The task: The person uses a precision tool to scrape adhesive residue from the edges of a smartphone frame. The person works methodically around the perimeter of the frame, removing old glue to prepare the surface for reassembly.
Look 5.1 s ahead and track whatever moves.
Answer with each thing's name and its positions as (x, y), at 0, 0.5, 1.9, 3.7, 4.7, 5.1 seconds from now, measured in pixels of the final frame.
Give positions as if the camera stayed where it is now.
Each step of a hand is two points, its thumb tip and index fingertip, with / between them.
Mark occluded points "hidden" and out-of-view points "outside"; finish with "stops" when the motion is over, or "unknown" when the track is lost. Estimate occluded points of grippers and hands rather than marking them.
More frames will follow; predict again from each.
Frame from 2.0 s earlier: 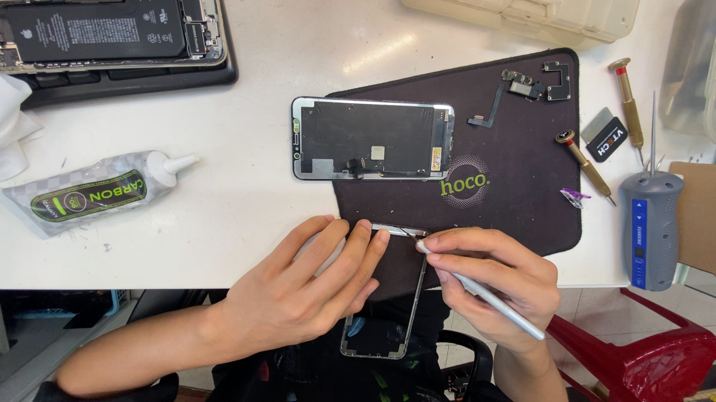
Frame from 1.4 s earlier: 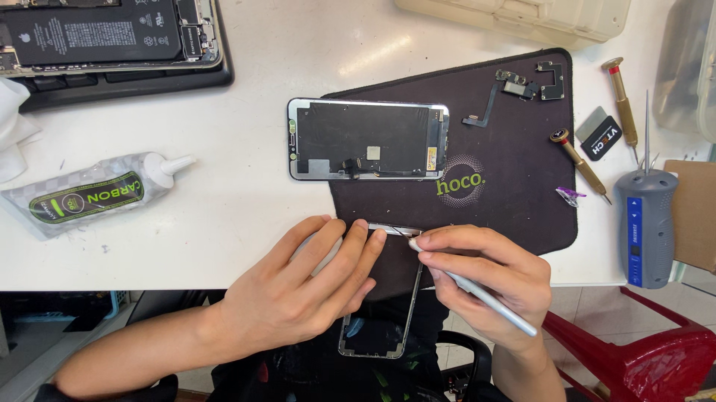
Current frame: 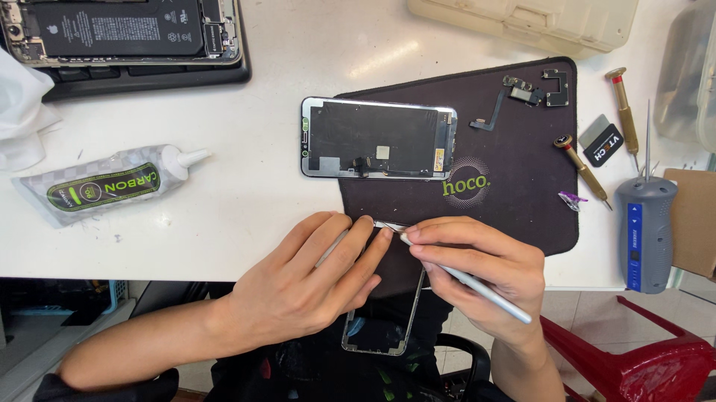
thin smartphone bezel frame: (386, 288) (388, 290) (371, 304) (76, 397) (393, 237) (391, 240)
silver precision knife: (464, 278) (474, 274) (413, 243) (370, 372) (505, 292) (498, 293)
left hand: (372, 280)/(378, 231) (369, 280)/(374, 233) (368, 280)/(373, 242) outside (429, 280)/(442, 212) (431, 286)/(439, 215)
right hand: (420, 262)/(417, 248) (429, 255)/(430, 244) (401, 243)/(400, 223) (328, 378)/(350, 353) (479, 263)/(493, 249) (467, 269)/(477, 258)

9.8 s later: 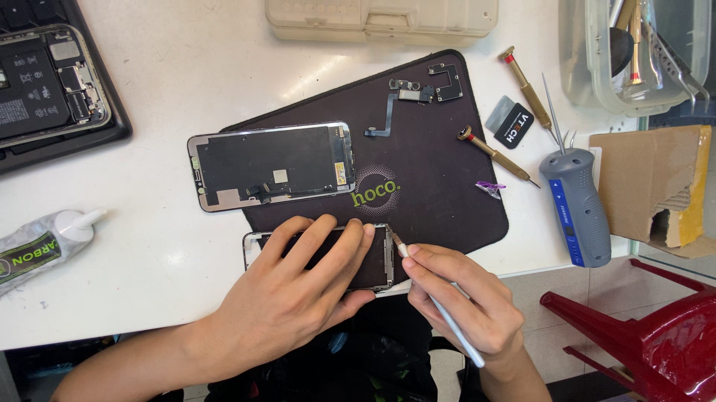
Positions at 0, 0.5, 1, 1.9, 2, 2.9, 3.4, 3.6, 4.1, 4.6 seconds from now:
silver precision knife: (436, 298) (440, 299) (446, 293) (449, 286) (452, 287) (452, 285) (451, 283) (451, 282) (457, 284) (457, 281)
right hand: (413, 270)/(410, 258) (408, 272)/(410, 259) (415, 264)/(413, 253) (418, 260)/(416, 250) (417, 259)/(415, 249) (416, 258)/(419, 252) (418, 260)/(415, 251) (418, 257)/(417, 251) (422, 263)/(420, 258) (426, 264)/(421, 252)

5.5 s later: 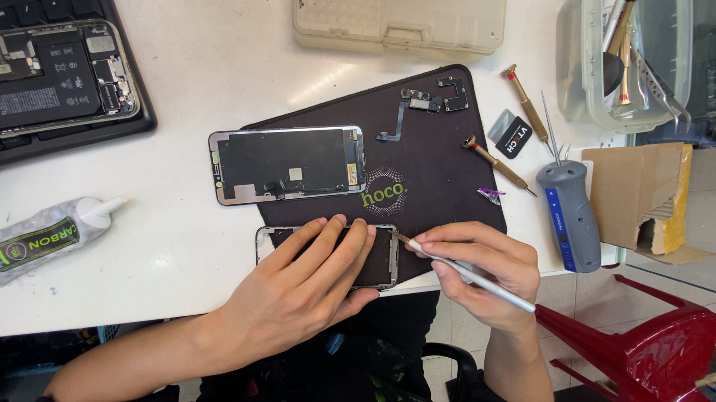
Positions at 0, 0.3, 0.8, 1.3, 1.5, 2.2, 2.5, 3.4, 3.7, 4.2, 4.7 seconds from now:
left hand: (372, 299)/(364, 233) (373, 299)/(365, 234) (372, 299)/(363, 234) (371, 297)/(362, 232) (371, 297)/(361, 232) (370, 297)/(361, 230) (371, 297)/(362, 232) (369, 297)/(362, 234) (370, 299)/(362, 236) (370, 297)/(360, 234) (367, 297)/(344, 235)
right hand: (433, 258)/(428, 243) (435, 256)/(430, 239) (429, 254)/(425, 240) (421, 253)/(415, 237) (419, 252)/(414, 239) (419, 250)/(413, 234) (424, 250)/(418, 235) (428, 259)/(424, 245) (422, 257)/(415, 244) (429, 254)/(425, 235) (427, 255)/(423, 235)

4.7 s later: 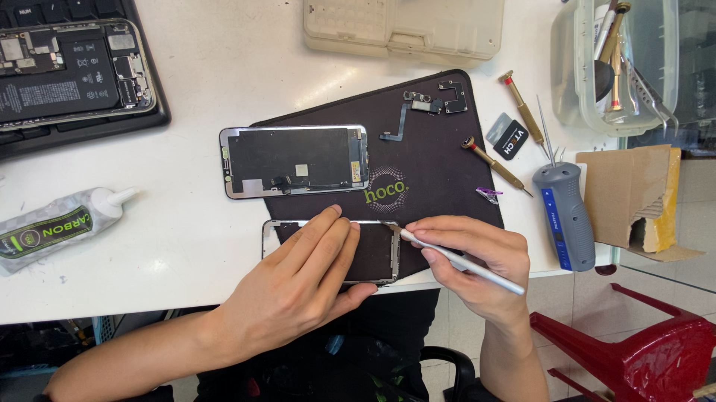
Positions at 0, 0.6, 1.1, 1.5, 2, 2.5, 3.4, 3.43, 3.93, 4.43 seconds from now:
silver precision knife: (458, 260) (448, 264) (453, 267) (444, 270) (445, 270) (440, 272) (444, 265) (445, 264) (441, 270) (434, 269)
right hand: (425, 249)/(422, 230) (415, 250)/(411, 231) (413, 248)/(413, 231) (409, 251)/(408, 234) (413, 254)/(413, 237) (408, 253)/(408, 237) (410, 248)/(409, 230) (410, 249)/(409, 232) (408, 255)/(405, 239) (404, 254)/(397, 241)

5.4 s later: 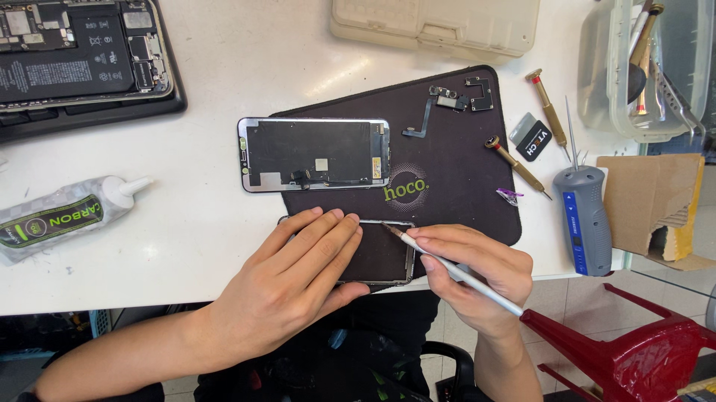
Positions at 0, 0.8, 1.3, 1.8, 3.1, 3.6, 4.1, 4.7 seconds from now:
thin smartphone bezel frame: hidden (346, 252) (343, 252) (344, 253) (370, 253) (377, 252) stops
silver precision knife: (453, 269) (448, 271) (439, 275) (450, 259) (489, 270) (445, 273) stops
right hand: (422, 254)/(423, 238) (415, 253)/(415, 238) (407, 253)/(408, 238) (414, 244)/(410, 225) (520, 269)/(470, 240) (416, 264)/(418, 242) (415, 259)/(417, 241) (411, 262)/(410, 243)

